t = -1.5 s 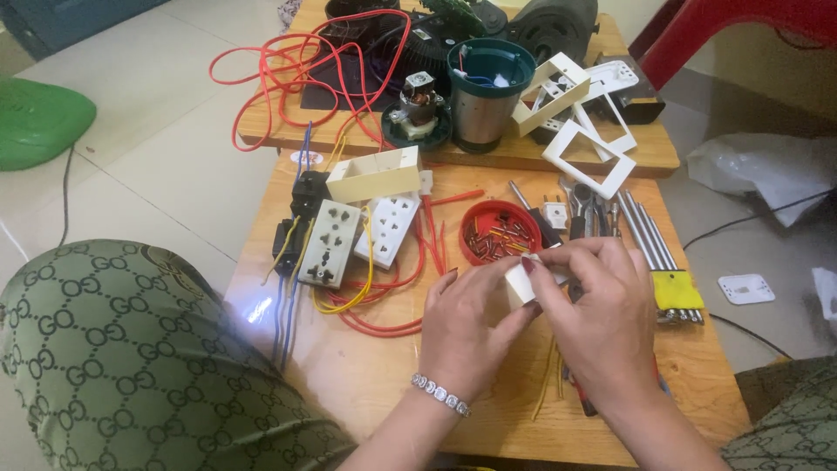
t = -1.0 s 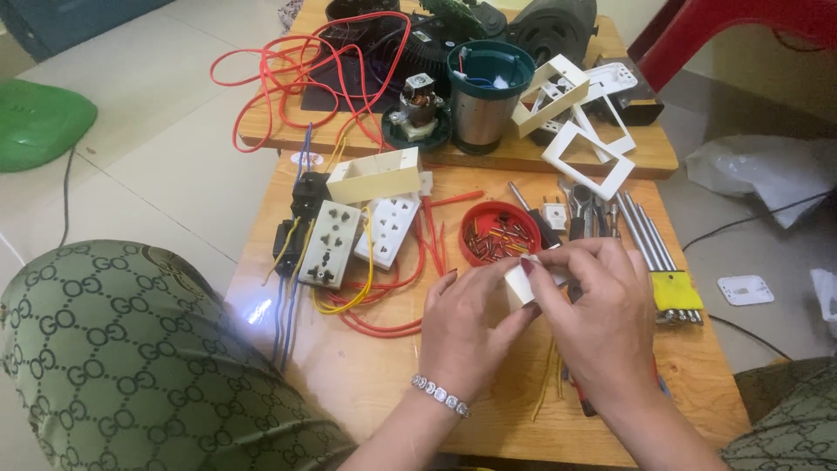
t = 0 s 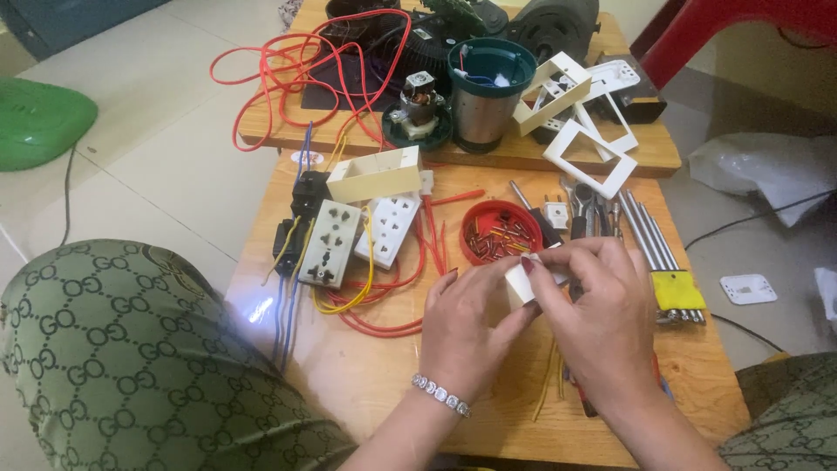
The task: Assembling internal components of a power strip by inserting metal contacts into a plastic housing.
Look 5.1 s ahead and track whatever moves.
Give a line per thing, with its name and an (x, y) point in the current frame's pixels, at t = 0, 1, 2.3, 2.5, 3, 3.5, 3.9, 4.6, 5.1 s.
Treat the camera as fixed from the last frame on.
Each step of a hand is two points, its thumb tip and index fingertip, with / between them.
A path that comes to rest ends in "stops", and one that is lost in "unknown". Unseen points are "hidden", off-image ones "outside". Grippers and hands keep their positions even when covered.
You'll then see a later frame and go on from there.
left hand: (535, 310)/(519, 260) (535, 312)/(519, 262) (534, 311)/(518, 262) (534, 311)/(519, 261) (535, 311)/(517, 261) (534, 312)/(518, 262) (536, 312)/(519, 261) (528, 310)/(517, 257) (509, 306)/(520, 259)
right hand: (534, 269)/(543, 263) (535, 272)/(543, 264) (535, 271)/(543, 263) (533, 270)/(542, 265) (533, 270)/(543, 263) (533, 271)/(542, 265) (535, 272)/(544, 265) (530, 286)/(541, 290) (510, 307)/(517, 297)

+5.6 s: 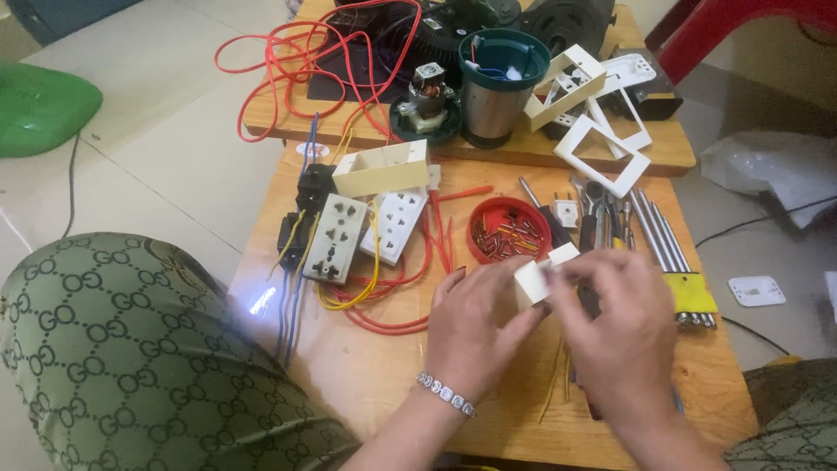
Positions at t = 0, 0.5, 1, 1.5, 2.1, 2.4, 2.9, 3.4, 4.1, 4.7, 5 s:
cream plastic socket housing box: (544, 273) (548, 276) (559, 276) (556, 276) (561, 271) (561, 271) (551, 270) (547, 273) (559, 277) stops
small white tissue wad: (546, 274) (575, 254) (602, 234) hidden hidden hidden (528, 268) (526, 268) (535, 277) (543, 285) (606, 268)
right hand: (552, 276)/(566, 279) (583, 244)/(591, 249) (621, 230)/(630, 239) (593, 278)/(585, 273) (571, 295)/(573, 287) (571, 296)/(571, 292) (544, 285)/(546, 272) (539, 283)/(546, 271) (572, 302)/(578, 298) (552, 302)/(562, 296) (622, 271)/(618, 267)

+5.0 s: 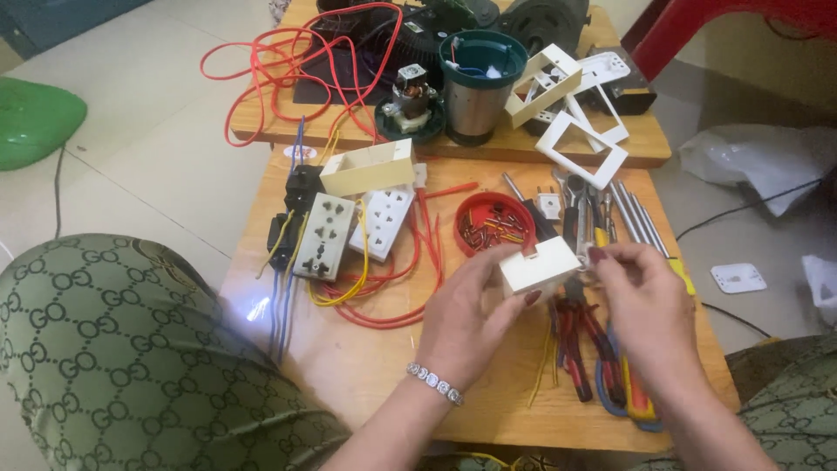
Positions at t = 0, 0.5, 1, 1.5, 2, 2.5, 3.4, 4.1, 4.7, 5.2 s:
cream plastic socket housing box: (540, 267) (512, 281) (507, 280) (507, 282) (509, 274) (511, 269) (496, 272) (511, 275) (498, 276) (501, 282)
small white tissue wad: (585, 259) (544, 259) hidden hidden hidden hidden hidden hidden hidden hidden
left hand: (524, 300)/(514, 249) (511, 307)/(492, 266) (502, 308)/(485, 271) (504, 309)/(485, 269) (490, 305)/(484, 266) (490, 298)/(481, 263) (492, 300)/(480, 264) (494, 302)/(477, 266) (491, 282)/(468, 239) (492, 295)/(473, 245)
right hand: (600, 261)/(596, 257) (541, 270)/(546, 257) (541, 268)/(542, 265) (530, 265)/(531, 259) (498, 279)/(494, 273) (509, 284)/(504, 277) (505, 271)/(501, 262) (560, 264)/(562, 259) (538, 259)/(531, 254) (535, 263)/(533, 254)

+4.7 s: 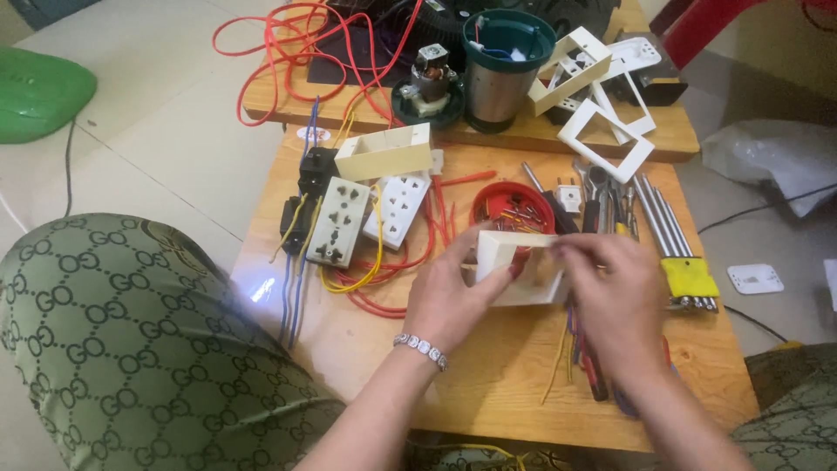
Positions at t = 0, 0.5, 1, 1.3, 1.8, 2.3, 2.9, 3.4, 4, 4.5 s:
left hand: (515, 273)/(491, 227) (516, 287)/(495, 234) (511, 284)/(492, 234) (515, 284)/(490, 239) (506, 277)/(485, 240) (501, 280)/(479, 245) (503, 274)/(481, 239) (530, 269)/(498, 223) (508, 260)/(500, 264) (518, 286)/(500, 276)
right hand: (565, 251)/(558, 245) (560, 255)/(558, 245) (575, 248)/(573, 243) (565, 244)/(558, 242) (562, 279)/(560, 269) (563, 260)/(562, 252) (554, 246)/(554, 239) (503, 298)/(519, 290) (538, 300)/(541, 276) (542, 305)/(543, 309)

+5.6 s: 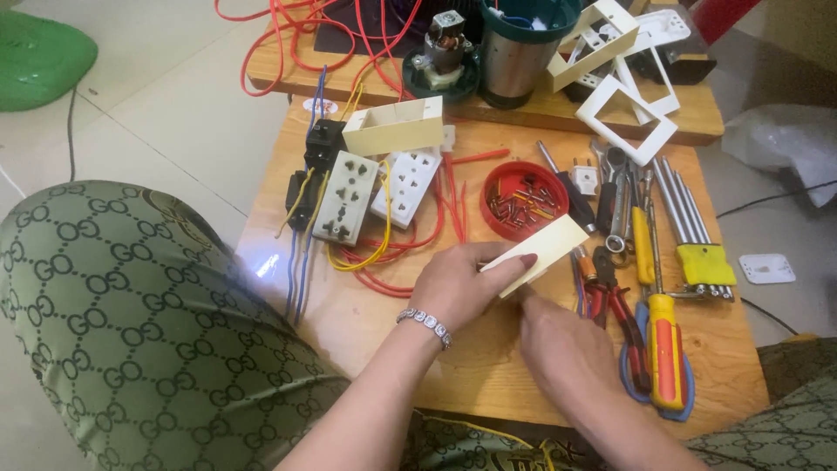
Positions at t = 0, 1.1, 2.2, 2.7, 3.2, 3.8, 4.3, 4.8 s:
right hand: (528, 316)/(531, 314) (538, 275)/(529, 261) (537, 289)/(536, 267) (552, 295)/(539, 266) (546, 305)/(538, 292) (526, 315)/(514, 295) (544, 306)/(531, 283) (554, 307)/(539, 280)

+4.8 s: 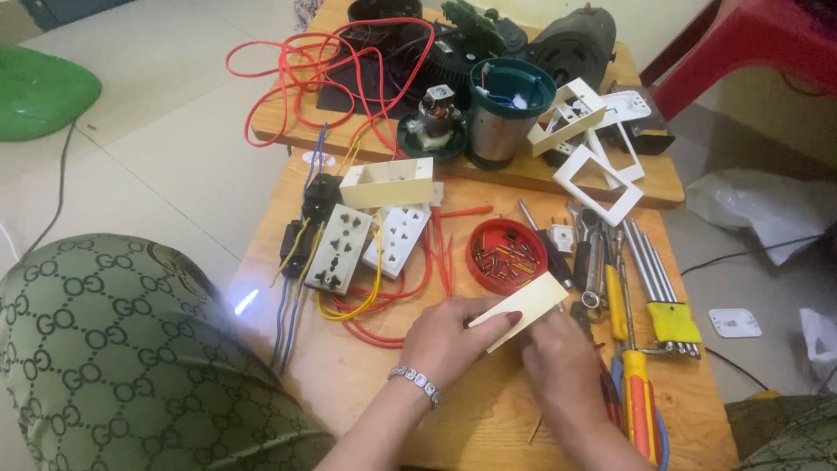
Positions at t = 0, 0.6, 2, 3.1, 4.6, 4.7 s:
small white tissue wad: hidden hidden hidden (559, 273) (519, 322) (528, 306)
left hand: (513, 321)/(502, 309) (511, 318)/(497, 307) (513, 318)/(500, 305) (504, 352)/(501, 301) (506, 343)/(501, 295) (506, 346)/(502, 295)
right hand: (536, 350)/(522, 323) (510, 362)/(494, 348) (533, 342)/(537, 341) (572, 289)/(572, 287) (532, 316)/(542, 325) (540, 317)/(540, 320)

